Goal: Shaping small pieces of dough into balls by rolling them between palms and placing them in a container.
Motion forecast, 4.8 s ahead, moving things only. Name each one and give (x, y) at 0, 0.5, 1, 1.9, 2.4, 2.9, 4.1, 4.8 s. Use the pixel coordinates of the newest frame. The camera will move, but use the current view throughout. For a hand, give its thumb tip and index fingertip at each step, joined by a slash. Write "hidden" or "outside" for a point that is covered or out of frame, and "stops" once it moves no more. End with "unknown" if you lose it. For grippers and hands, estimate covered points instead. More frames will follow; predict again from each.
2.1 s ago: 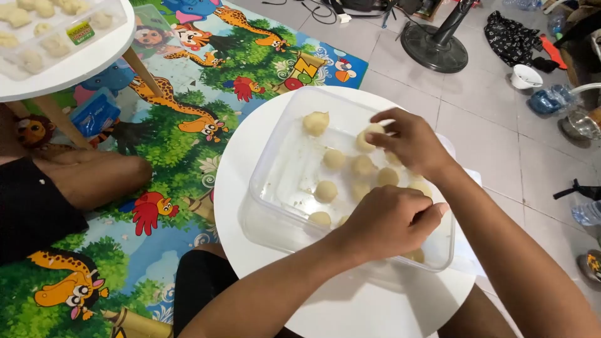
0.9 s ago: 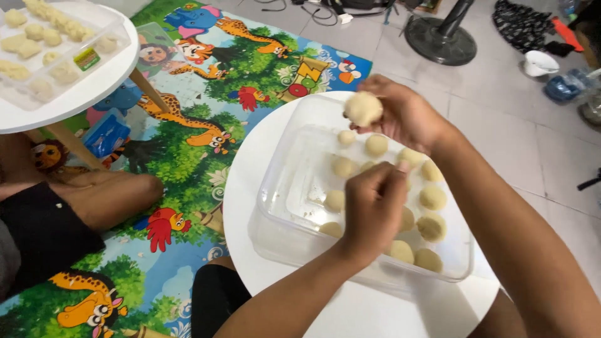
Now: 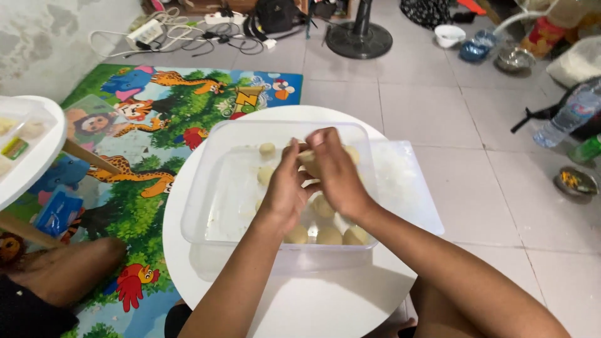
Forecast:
large piece of pale dough: (306, 158) (277, 174) (306, 171) (295, 144) (306, 153) (321, 144) (316, 152) (325, 163)
left hand: (294, 137)/(311, 148) (256, 131)/(256, 170) (299, 124)/(309, 124) (302, 140)/(302, 128) (301, 137)/(317, 133) (326, 155)/(327, 123) (321, 147)/(329, 131) (332, 163)/(341, 152)
right hand: (320, 131)/(307, 139) (361, 124)/(341, 143) (312, 175)/(311, 173) (331, 161)/(332, 133) (316, 176)/(317, 158) (330, 159)/(330, 148) (321, 159)/(340, 144) (329, 160)/(346, 146)

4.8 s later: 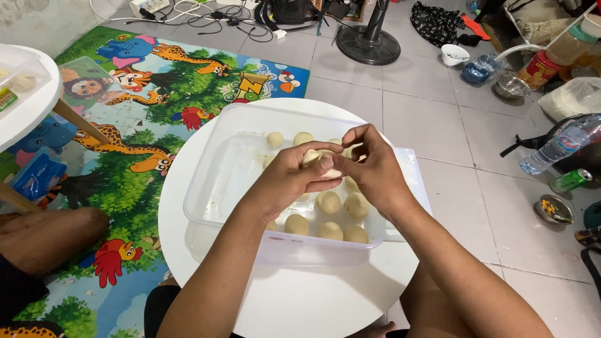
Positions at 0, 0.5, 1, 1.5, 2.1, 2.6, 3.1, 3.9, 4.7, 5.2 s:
large piece of pale dough: (323, 161) (319, 151) (312, 154) (308, 159) (311, 172) (313, 154) (312, 162) (315, 187) (285, 158) (309, 157)
left hand: (330, 162)/(339, 151) (303, 136)/(305, 150) (327, 161)/(329, 143) (318, 154)/(329, 152) (308, 142)/(325, 163) (312, 150)/(324, 155) (320, 160)/(330, 166) (335, 169)/(337, 191) (273, 126)/(291, 144) (303, 141)/(313, 145)
right hand: (326, 159)/(343, 146) (329, 153)/(326, 141) (318, 167)/(323, 162) (318, 168)/(317, 162) (315, 175)/(311, 158) (317, 168)/(319, 156) (321, 167)/(343, 154) (314, 187)/(330, 166) (299, 187)/(303, 158) (315, 165)/(311, 155)

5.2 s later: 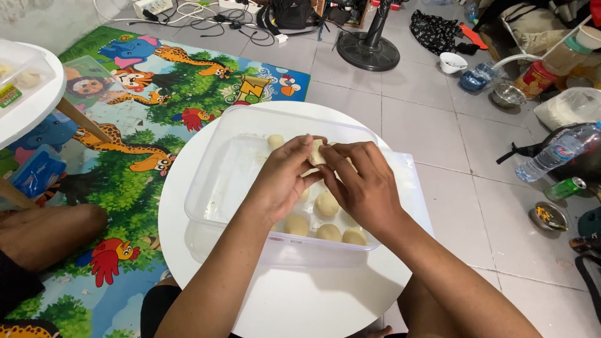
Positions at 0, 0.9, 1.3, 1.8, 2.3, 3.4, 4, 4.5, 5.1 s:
large piece of pale dough: (316, 153) (316, 149) (277, 172) (276, 160) (278, 162) (316, 150) (317, 151) (315, 156) (329, 142)
left hand: (311, 138)/(321, 142) (297, 124)/(323, 127) (239, 119)/(258, 164) (248, 116)/(278, 135) (269, 119)/(268, 155) (294, 125)/(295, 131) (330, 153)/(334, 141) (321, 149)/(333, 148) (329, 152)/(336, 127)
right hand: (323, 161)/(320, 151) (319, 155)/(326, 139) (296, 188)/(291, 170) (313, 176)/(307, 161) (315, 177)/(308, 160) (318, 160)/(329, 147) (321, 174)/(335, 141) (311, 183)/(335, 138) (333, 154)/(338, 155)

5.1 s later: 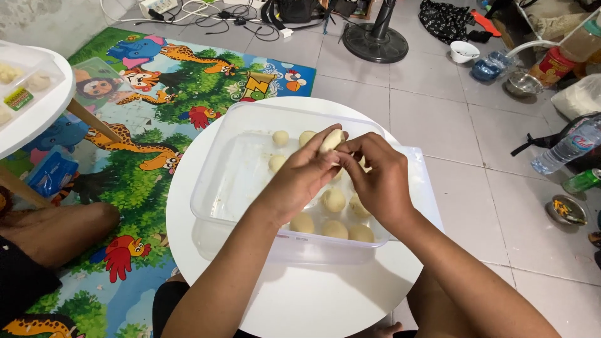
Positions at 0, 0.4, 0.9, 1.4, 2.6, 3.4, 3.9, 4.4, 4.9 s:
large piece of pale dough: (331, 143) (329, 152) (331, 156) (322, 164) (327, 154) (324, 161) (324, 162) (323, 170) (315, 170)
left hand: (331, 153)/(338, 126) (320, 144)/(334, 136) (340, 162)/(346, 151) (316, 149)/(333, 157) (317, 144)/(329, 154) (323, 146)/(336, 153) (337, 168)/(342, 169) (325, 148)/(340, 169) (322, 147)/(331, 170)
right hand: (335, 155)/(340, 155) (329, 150)/(343, 150) (334, 166)/(357, 143) (328, 177)/(330, 164) (330, 163)/(332, 154) (340, 165)/(349, 144) (332, 173)/(342, 169) (336, 169)/(332, 166) (345, 155)/(358, 148)

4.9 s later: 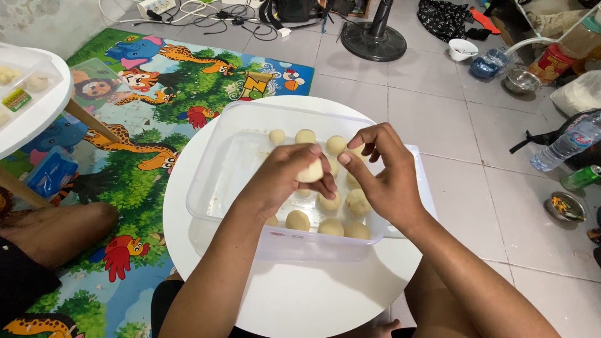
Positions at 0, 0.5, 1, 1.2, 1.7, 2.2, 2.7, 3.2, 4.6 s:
large piece of pale dough: (310, 170) (306, 156) (305, 150) (313, 151) (326, 175) (313, 169) (309, 170) (296, 175) (294, 172)
left hand: (316, 147)/(326, 170) (324, 150)/(327, 156) (289, 125)/(323, 145) (318, 138)/(334, 135) (330, 155)/(341, 176) (305, 131)/(325, 131) (317, 144)/(337, 136) (267, 121)/(304, 129) (297, 140)/(312, 121)
right hand: (340, 154)/(352, 147) (318, 182)/(310, 155) (315, 186)/(319, 131) (310, 183)/(319, 130) (332, 175)/(326, 152) (306, 186)/(307, 156) (297, 169)/(331, 139) (290, 187)/(283, 158) (280, 206)/(303, 123)

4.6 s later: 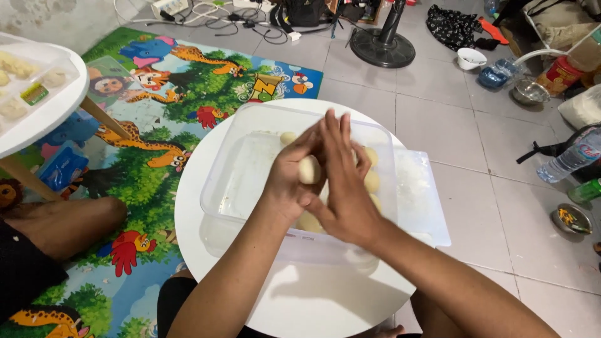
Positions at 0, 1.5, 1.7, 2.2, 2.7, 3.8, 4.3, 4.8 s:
large piece of pale dough: (309, 170) (320, 173) (314, 173) (318, 181) (297, 170) (303, 170) (318, 164) (312, 171)
left hand: (312, 138)/(327, 120) (312, 137)/(334, 137) (290, 132)/(341, 136) (308, 129)/(342, 141) (280, 125)/(296, 107) (295, 128)/(317, 110) (289, 126)/(329, 123) (315, 138)/(333, 116)
right hand: (297, 203)/(322, 122) (339, 149)/(329, 124) (310, 199)/(308, 152) (307, 194)/(305, 169) (288, 201)/(298, 145) (296, 198)/(298, 143) (307, 180)/(312, 147) (299, 197)/(309, 135)

